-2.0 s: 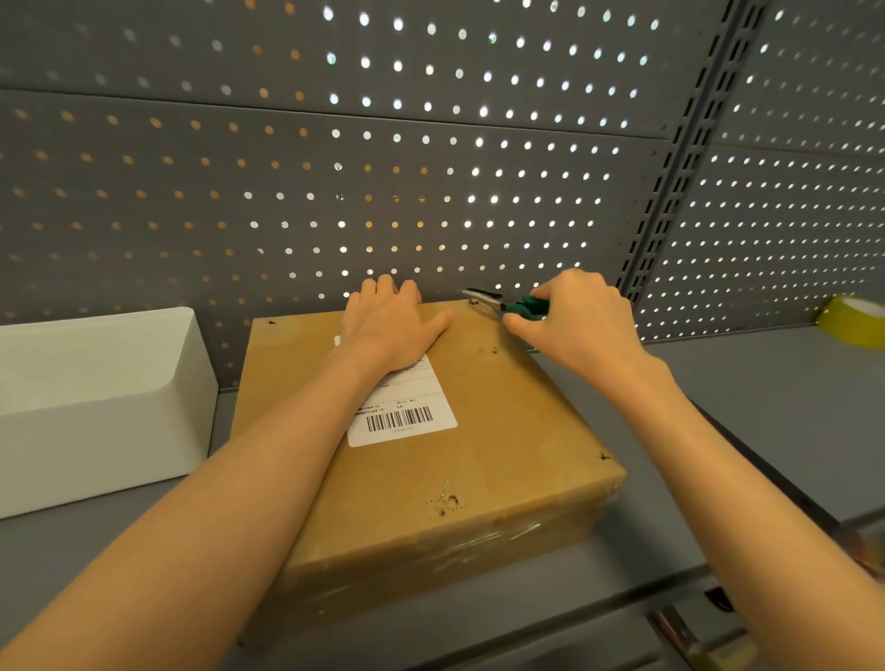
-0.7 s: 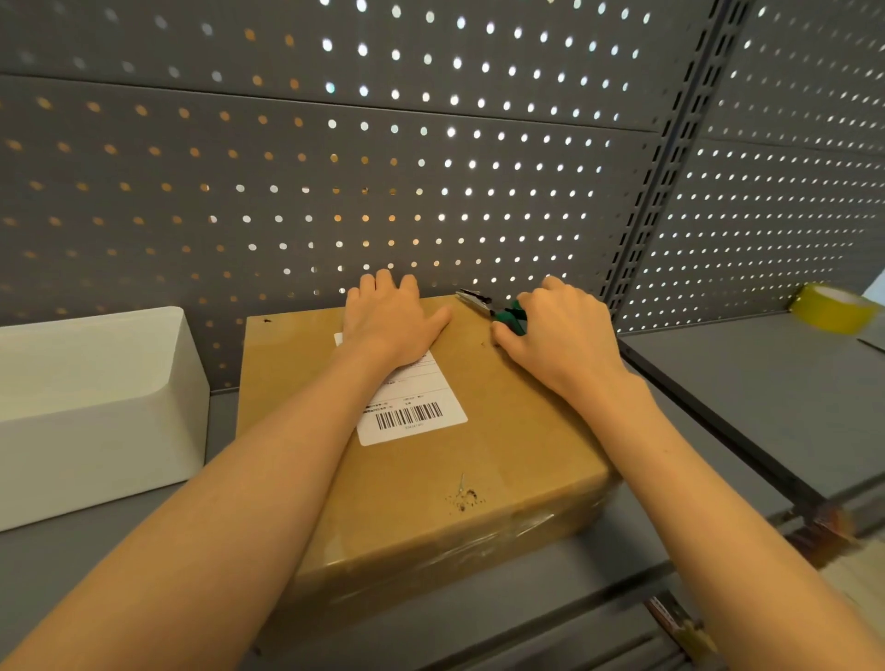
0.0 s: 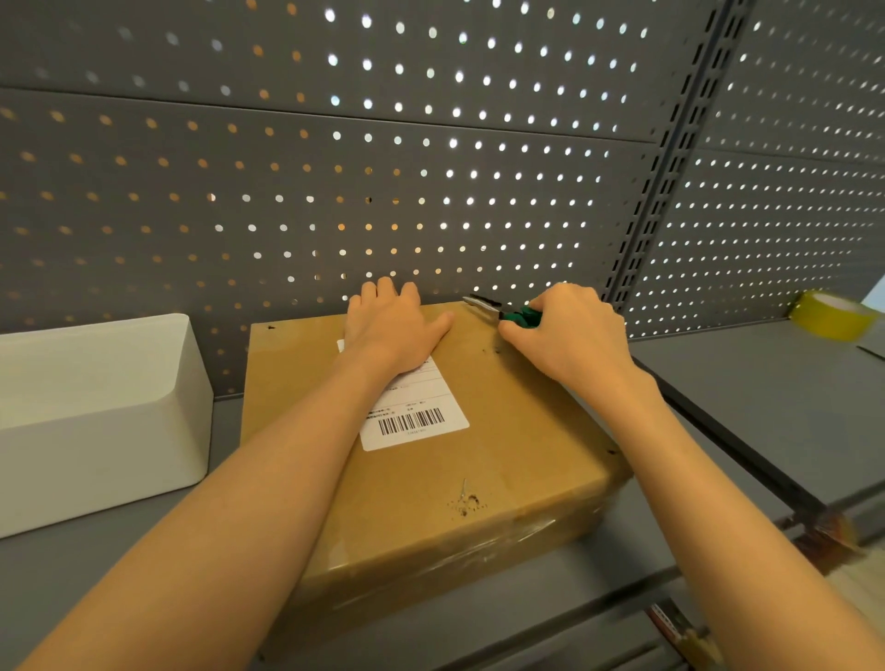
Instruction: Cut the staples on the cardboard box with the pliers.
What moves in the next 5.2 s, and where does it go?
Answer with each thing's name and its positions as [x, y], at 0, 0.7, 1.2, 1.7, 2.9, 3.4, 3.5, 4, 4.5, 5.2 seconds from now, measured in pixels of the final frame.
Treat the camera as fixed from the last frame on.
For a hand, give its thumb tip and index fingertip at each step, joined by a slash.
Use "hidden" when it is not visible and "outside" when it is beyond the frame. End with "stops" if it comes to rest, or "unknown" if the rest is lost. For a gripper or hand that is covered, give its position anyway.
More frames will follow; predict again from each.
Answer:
green-handled needle-nose pliers: [517, 315] [499, 321] [501, 322] [488, 285] [202, 288] [200, 304] [236, 298] [474, 277] [538, 388] [529, 412]
left hand: [449, 307]/[412, 298] [448, 306]/[413, 292] [447, 307]/[411, 294] [447, 305]/[410, 295] outside outside [27, 350]/[27, 337] [266, 322]/[263, 317] [344, 385]/[332, 378] [366, 429]/[331, 413]
right hand: [505, 317]/[542, 331] [498, 315]/[529, 331] [490, 317]/[523, 330] [473, 286]/[502, 295] [146, 294]/[198, 308] [141, 314]/[226, 330] [194, 309]/[267, 329] [455, 284]/[485, 316] [552, 413]/[499, 375] [546, 421]/[488, 399]

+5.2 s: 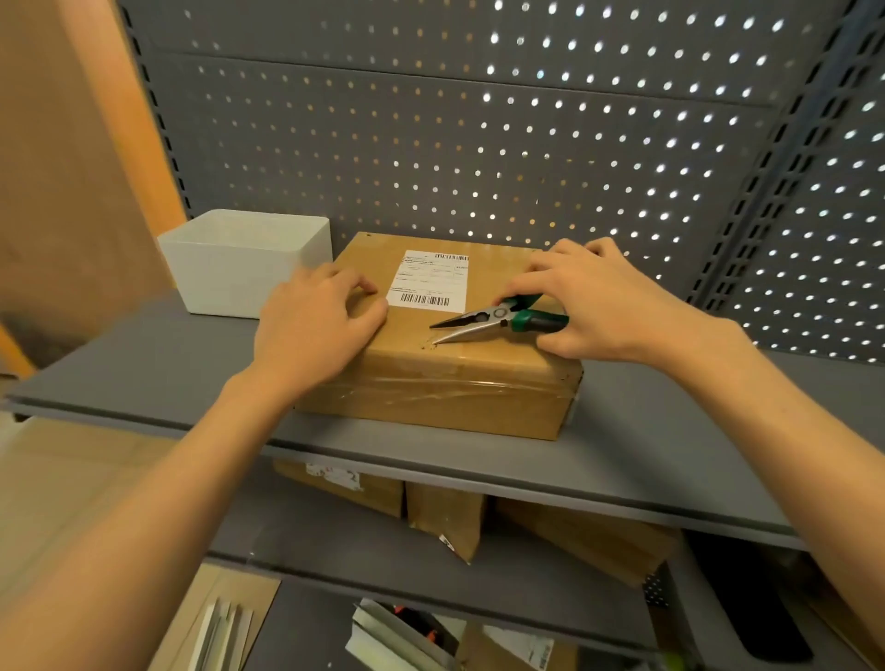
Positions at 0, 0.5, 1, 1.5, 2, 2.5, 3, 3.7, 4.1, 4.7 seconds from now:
green-handled needle-nose pliers: [514, 317] [505, 310] [502, 306] [502, 306] [501, 303] [490, 294] [491, 298] [489, 289] [446, 227] [331, 208]
left hand: [387, 288]/[375, 280] [395, 295]/[375, 288] [398, 296]/[380, 288] [396, 295]/[379, 287] [395, 295]/[379, 286] [398, 292]/[380, 286] [397, 293]/[381, 286] [396, 293]/[383, 286] [305, 244]/[300, 250] [192, 236]/[190, 238]
right hand: [526, 328]/[483, 297] [520, 318]/[468, 295] [512, 310]/[467, 295] [508, 304]/[469, 296] [508, 310]/[472, 295] [499, 293]/[461, 285] [494, 301]/[469, 292] [496, 290]/[462, 278] [457, 230]/[427, 219] [336, 208]/[322, 186]

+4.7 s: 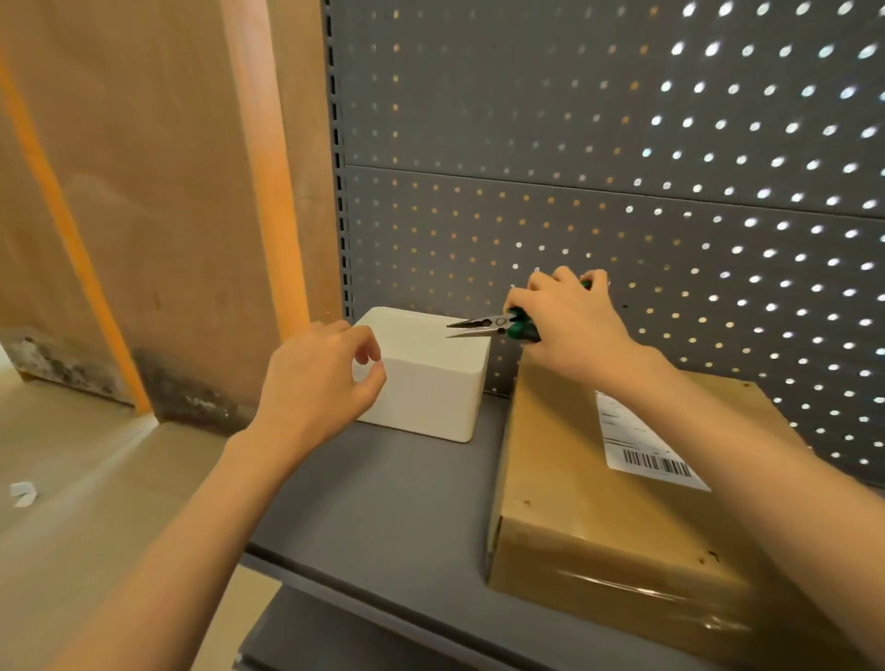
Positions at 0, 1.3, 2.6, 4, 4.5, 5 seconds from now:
green-handled needle-nose pliers: [514, 325] [880, 460] [862, 451] [568, 316] [498, 309] [735, 345]
left hand: [380, 356]/[376, 356] [735, 414]/[712, 383] [749, 420]/[715, 387] [417, 325]/[412, 324] [377, 334]/[376, 332] [556, 340]/[550, 339]
right hand: [522, 327]/[507, 301] outside/[865, 427] [884, 459]/[842, 439] [593, 321]/[567, 306] [509, 320]/[506, 298] [734, 360]/[731, 329]

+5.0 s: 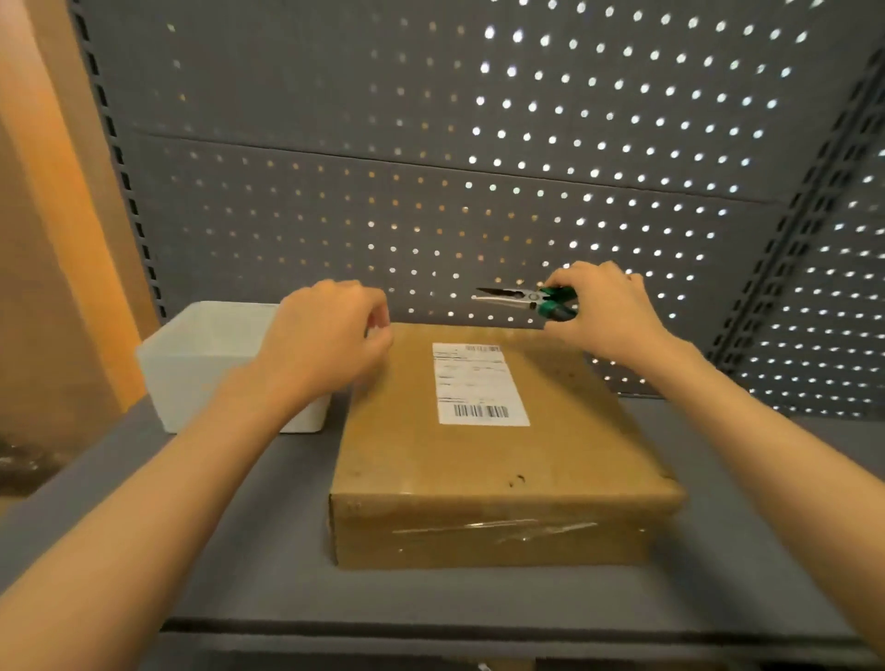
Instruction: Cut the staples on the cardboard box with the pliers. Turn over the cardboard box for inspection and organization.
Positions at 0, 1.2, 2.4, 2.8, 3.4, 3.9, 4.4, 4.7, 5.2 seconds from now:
green-handled needle-nose pliers: [546, 300] [648, 423] hidden hidden hidden hidden hidden hidden [668, 437]
flat cardboard box with shipping label: [488, 443] [488, 443] [499, 423] [553, 403] [600, 376] [541, 371] [512, 428] [500, 416] [463, 397]
left hand: [392, 312]/[388, 312] [451, 335]/[445, 334] [412, 400]/[399, 371] [433, 517]/[370, 369] [459, 604]/[365, 461] [403, 443]/[351, 300] [311, 332]/[352, 376] [312, 354]/[356, 377] [287, 401]/[332, 423]
right hand: [546, 312]/[542, 287] [619, 431]/[619, 411] [617, 410]/[613, 389] [759, 534]/[773, 390] [781, 600]/outside [794, 485]/[818, 363] [821, 383]/[752, 415] [864, 370]/[750, 407] outside/[814, 338]

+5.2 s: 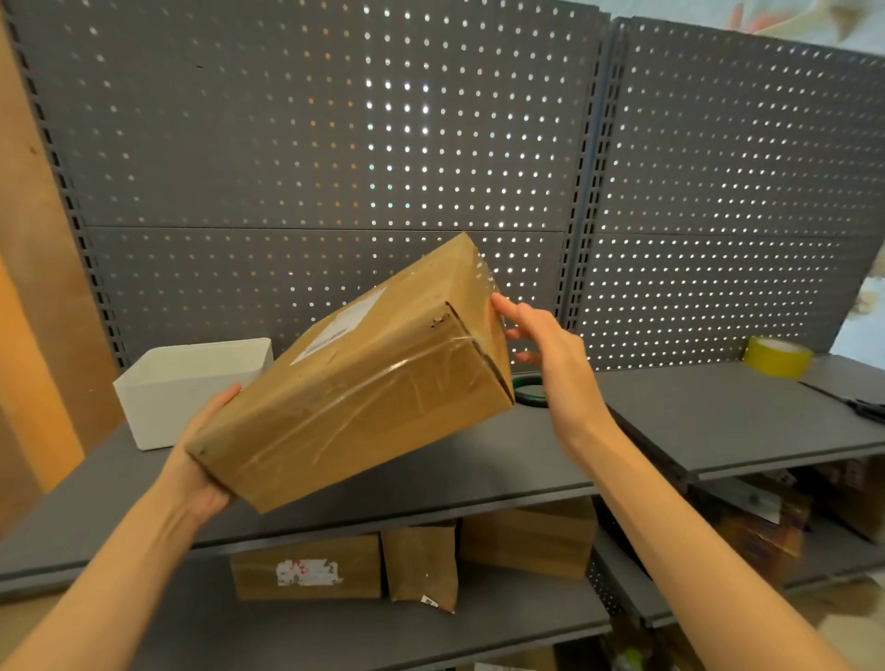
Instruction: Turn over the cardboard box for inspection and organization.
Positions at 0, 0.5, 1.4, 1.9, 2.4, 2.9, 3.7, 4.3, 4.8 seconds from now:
flat cardboard box with shipping label: [366, 380] [428, 328] [394, 342] [382, 424] [377, 415] [389, 412] stops
left hand: [242, 381]/[273, 389] [277, 298]/[295, 274] [237, 319]/[304, 348] [279, 410]/[289, 420] [279, 399]/[279, 413] [381, 339]/[386, 322] [745, 363]/[736, 354] [844, 349]/[836, 344] [847, 329]/[842, 325]
right hand: [517, 297]/[489, 295] [545, 360]/[523, 357] [539, 317]/[501, 346] [477, 383]/[458, 395] [455, 380]/[442, 387] [490, 358]/[498, 346] [875, 413]/outside outside outside

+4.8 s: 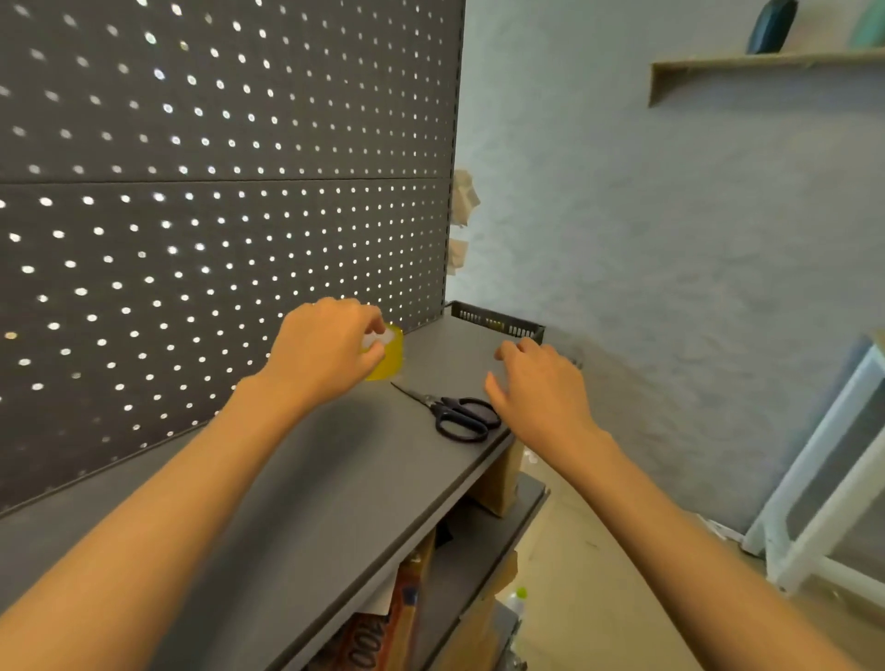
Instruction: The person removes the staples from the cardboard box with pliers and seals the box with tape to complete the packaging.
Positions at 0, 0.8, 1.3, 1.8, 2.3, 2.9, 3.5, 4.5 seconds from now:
yellow tape roll: [386, 354] [386, 354] [374, 347] [372, 345] [305, 348] outside hidden hidden
black-handled scissors: [448, 411] [448, 411] [450, 412] [446, 392] [410, 399] [144, 595] hidden hidden
left hand: [383, 327]/[385, 316] [408, 337]/[397, 319] [391, 355]/[380, 343] [389, 350]/[378, 341] [338, 358]/[316, 342] outside unknown
right hand: [488, 360]/[497, 348] [463, 360]/[464, 350] [445, 412]/[473, 380] [455, 391]/[476, 381] [421, 396]/[435, 391] [159, 583]/[198, 548] unknown

